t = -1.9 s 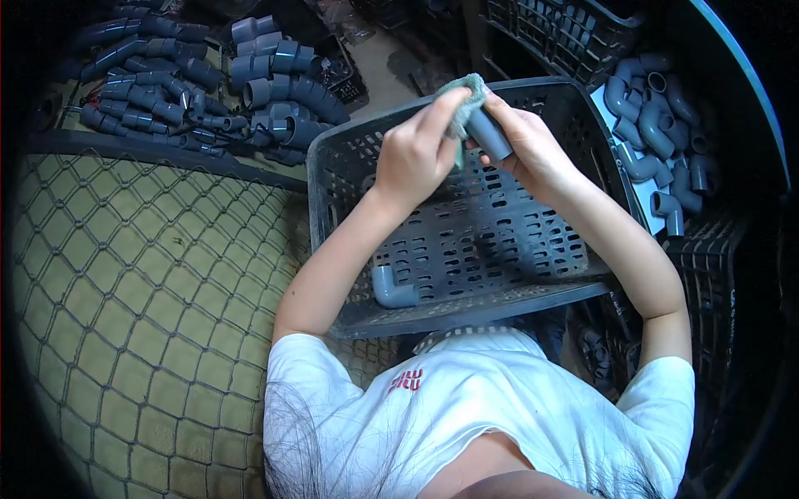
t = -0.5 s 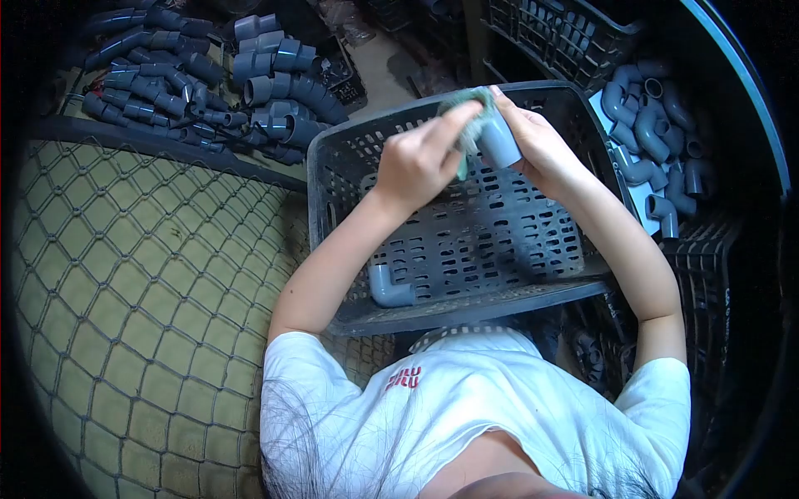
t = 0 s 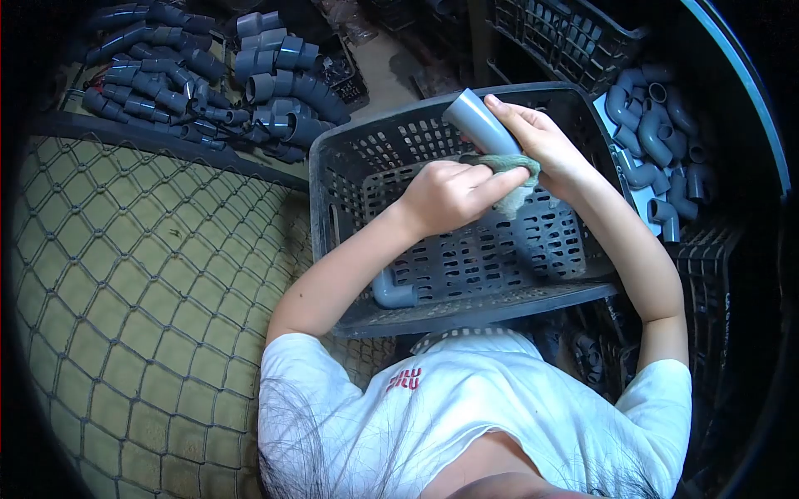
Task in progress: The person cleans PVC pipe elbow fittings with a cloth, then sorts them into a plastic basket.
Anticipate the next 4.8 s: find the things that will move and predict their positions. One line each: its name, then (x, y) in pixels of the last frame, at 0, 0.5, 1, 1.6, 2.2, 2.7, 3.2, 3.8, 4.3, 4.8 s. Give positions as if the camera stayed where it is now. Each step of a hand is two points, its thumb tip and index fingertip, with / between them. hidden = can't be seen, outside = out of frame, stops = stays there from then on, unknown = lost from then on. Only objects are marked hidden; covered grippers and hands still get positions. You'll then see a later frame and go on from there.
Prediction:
green cleaning cloth: (509, 177) (507, 156) (475, 125) (482, 144) (490, 159) (464, 127) (514, 182) (508, 173) (500, 170) (487, 162)
gray straight PVC coupling: (482, 125) (484, 116) (497, 149) (483, 127) (485, 133) (498, 135) (486, 133) (606, 76) (682, 159) (609, 104)
left hand: (490, 187)/(522, 172) (482, 165)/(509, 142) (469, 144)/(482, 114) (469, 156)/(488, 121) (473, 172)/(499, 139) (455, 146)/(478, 112) (481, 190)/(518, 174) (481, 181)/(527, 148) (470, 178)/(524, 148) (456, 168)/(502, 137)
right hand: (490, 99)/(469, 127) (500, 93)/(476, 125) (501, 100)/(471, 137) (494, 100)/(471, 127) (495, 106)/(477, 125) (502, 98)/(476, 124) (495, 102)/(475, 138) (631, 58)/(614, 63) (684, 158)/(692, 167) (602, 108)/(618, 97)

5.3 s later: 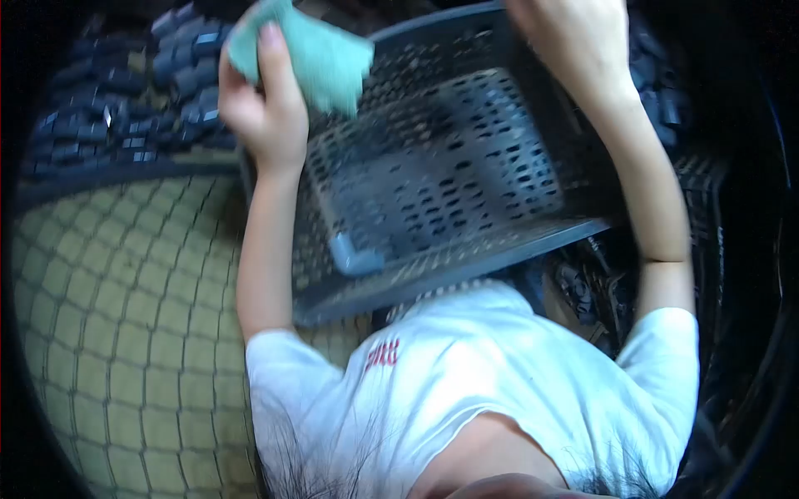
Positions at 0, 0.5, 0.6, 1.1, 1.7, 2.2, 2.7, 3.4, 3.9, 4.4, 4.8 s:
green cleaning cloth: (306, 56) (274, 64) (283, 56) (270, 74) (343, 50) (411, 84) (389, 73) (390, 61) (424, 74) (448, 103) (439, 83)
gray PVC elbow fitting: (352, 258) (343, 261) (344, 261) (379, 68) (399, 56) (442, 106) (416, 92) (429, 84) (429, 41) stops
left hand: (268, 34)/(269, 17) (240, 50)/(233, 34) (255, 47)/(246, 28) (244, 62)/(235, 40) (326, 75)/(326, 12) (383, 107)/(412, 47) (366, 98)/(388, 42) (365, 88)/(394, 28) (399, 90)/(428, 45) (429, 121)/(472, 91) (415, 101)/(454, 63)
right hand: outside (368, 277)/(329, 247) (369, 281)/(326, 246) (399, 75)/(368, 71) outside/(365, 14) (441, 23)/(383, 59) (422, 30)/(385, 64) (411, 34)/(395, 78) (441, 8)/(407, 42) (434, 6)/(412, 42) (440, 13)/(408, 40)

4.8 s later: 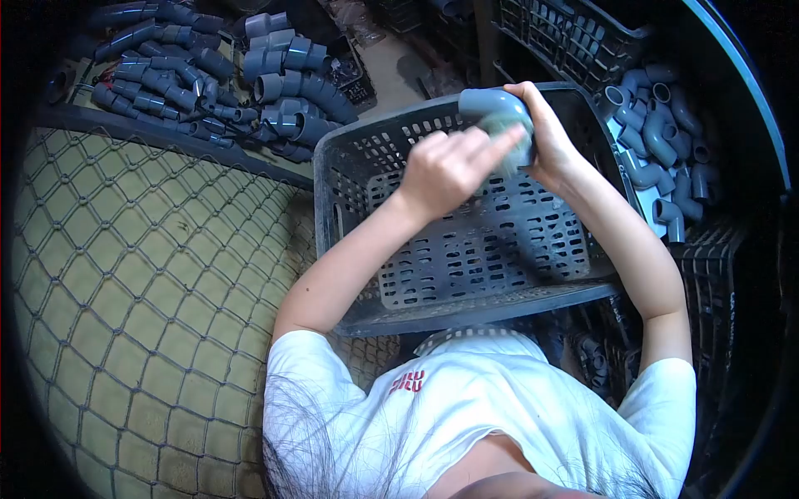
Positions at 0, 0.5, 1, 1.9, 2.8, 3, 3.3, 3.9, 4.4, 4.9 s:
green cleaning cloth: (504, 142) (501, 149) (500, 154) (481, 129) (495, 152) (477, 127) (485, 129) (521, 176) (477, 125) (454, 127)
gray PVC elbow fitting: (499, 109) (492, 110) (521, 119) (498, 125) (489, 127) (503, 146) (505, 120) (492, 117) (501, 101) (485, 119)
left hand: (483, 154)/(518, 128) (475, 163)/(512, 127) (484, 153)/(522, 141) (463, 141)/(500, 111) (471, 168)/(509, 131) (462, 152)/(490, 108) (471, 156)/(501, 107) (498, 185)/(531, 159) (470, 151)/(494, 106) (438, 131)/(460, 93)
right hand: (512, 84)/(484, 102) (523, 78)/(490, 102) (533, 81)/(494, 95) (507, 86)/(480, 106) (493, 86)/(473, 120) (496, 86)/(475, 121) (516, 69)/(486, 94) (515, 73)/(484, 105) (508, 86)/(483, 106) (494, 89)/(472, 113)

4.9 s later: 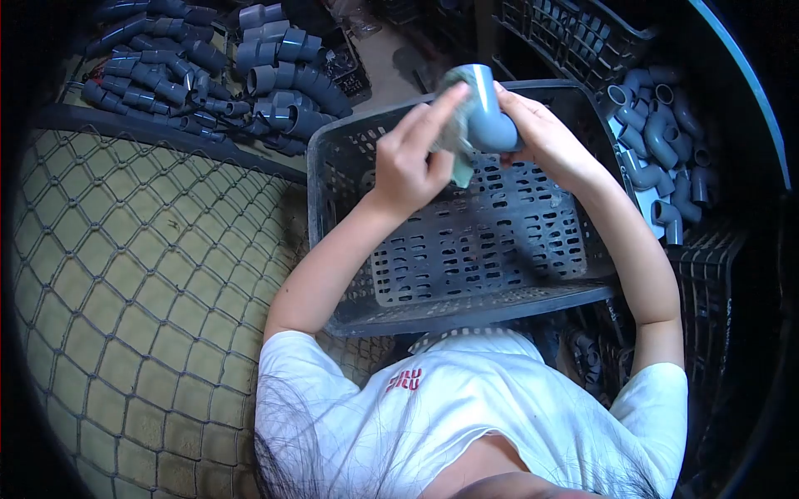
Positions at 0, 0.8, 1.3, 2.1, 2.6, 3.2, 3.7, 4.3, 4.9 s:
green cleaning cloth: (454, 125) (502, 159) (486, 123) (451, 104) (574, 214) (718, 315) (726, 320) (730, 300) hidden
gray PVC elbow fitting: (487, 117) (485, 113) (527, 128) (479, 175) stops
dark perforated plastic basket: (467, 212) (467, 212) (467, 212) (467, 212) (467, 212) (502, 205) (507, 214) (521, 217) (527, 219)
left hand: (438, 129)/(463, 89) (473, 171)/(515, 141) (475, 136)/(499, 102) (441, 94)/(420, 102) (524, 229)/(531, 175) (548, 281)/(566, 252) (519, 326)/(544, 290) (538, 294)/(549, 286) (518, 239)/(477, 242)
right hand: (497, 86)/(473, 110) (509, 75)/(503, 107) (504, 105)/(481, 147) (477, 161)/(477, 127) (624, 243)/(627, 215) (744, 325)/(744, 311) (749, 300)/(746, 305) (732, 305)/(728, 304) (662, 209)/(666, 187)

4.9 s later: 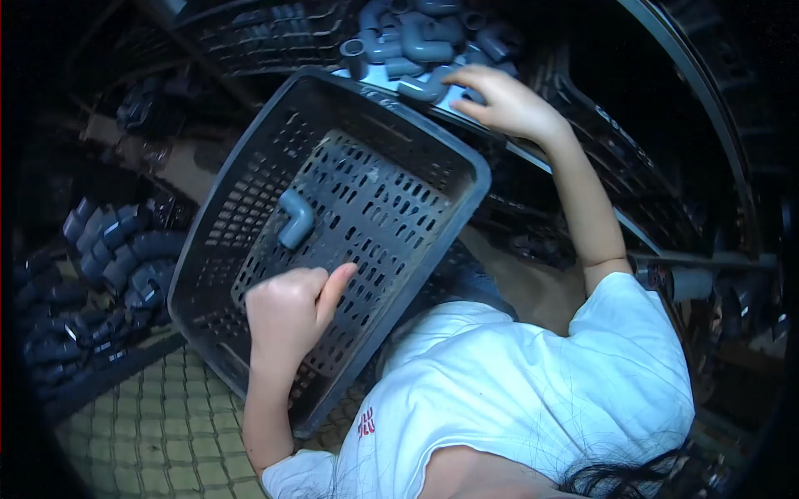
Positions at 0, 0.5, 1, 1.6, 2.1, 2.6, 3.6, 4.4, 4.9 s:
gray straight PVC coupling: (355, 57) (355, 57) (355, 57) (279, 89) (283, 251) stops
gray PVC elbow fitting: (476, 95) (463, 92) (247, 346) stops
gray PVC elbow fitting: (426, 87) (426, 87) (426, 87) (426, 87) (433, 80) (277, 218) (238, 305) stops
gray PVC elbow fitting: (422, 46) (422, 46) (422, 46) (422, 46) (422, 46) (391, 108) (322, 294) (329, 244) (329, 244)
gray PVC elbow fitting: hidden hidden hidden hidden hidden hidden hidden (429, 42) (357, 44)
dark perforated plastic basket: (331, 240) (321, 253) (320, 251) (322, 252) (323, 245) (324, 253) (325, 246) stops
left hand: (337, 263)/(311, 295) (203, 267)/(172, 258) (213, 272)/(172, 256) stops
right hand: (457, 102)/(447, 80) (486, 107)/(477, 77) (359, 56)/(351, 34) (301, 82)/(287, 71) (421, 109)/(400, 73) (354, 128)/(324, 77) (382, 78)/(369, 31) (438, 52)/(432, 25) (384, 84)/(358, 33)

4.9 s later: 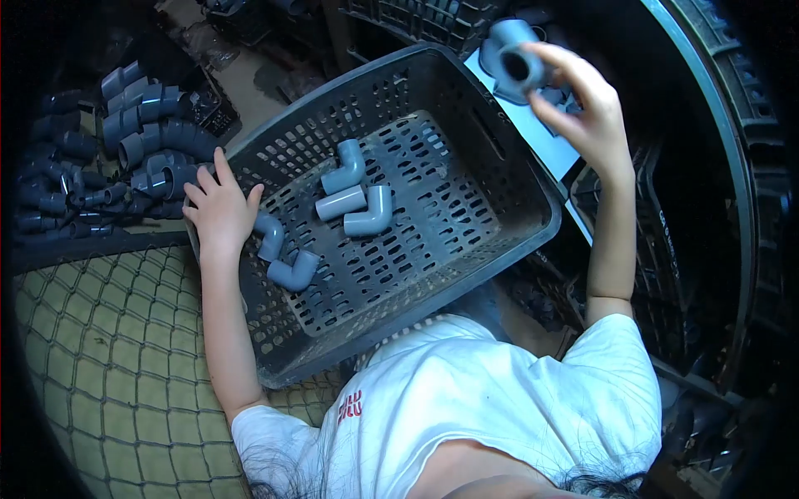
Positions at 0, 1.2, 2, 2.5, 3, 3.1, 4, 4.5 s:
gray PVC elbow fitting: (512, 56) (288, 201) stops
gray PVC elbow fitting: hidden (429, 146) (304, 224) stops
gray PVC elbow fitting: (488, 61) (488, 61) (488, 61) (488, 61) (488, 61) (488, 61) (485, 63) (513, 47)
right hand: (527, 106)/(532, 53) (485, 182)/(473, 136) (513, 126)/(524, 100) (501, 119)/(498, 86) (499, 105)/(493, 80) (494, 98)/(487, 75) (488, 82)/(487, 70) (525, 57)/(526, 46)

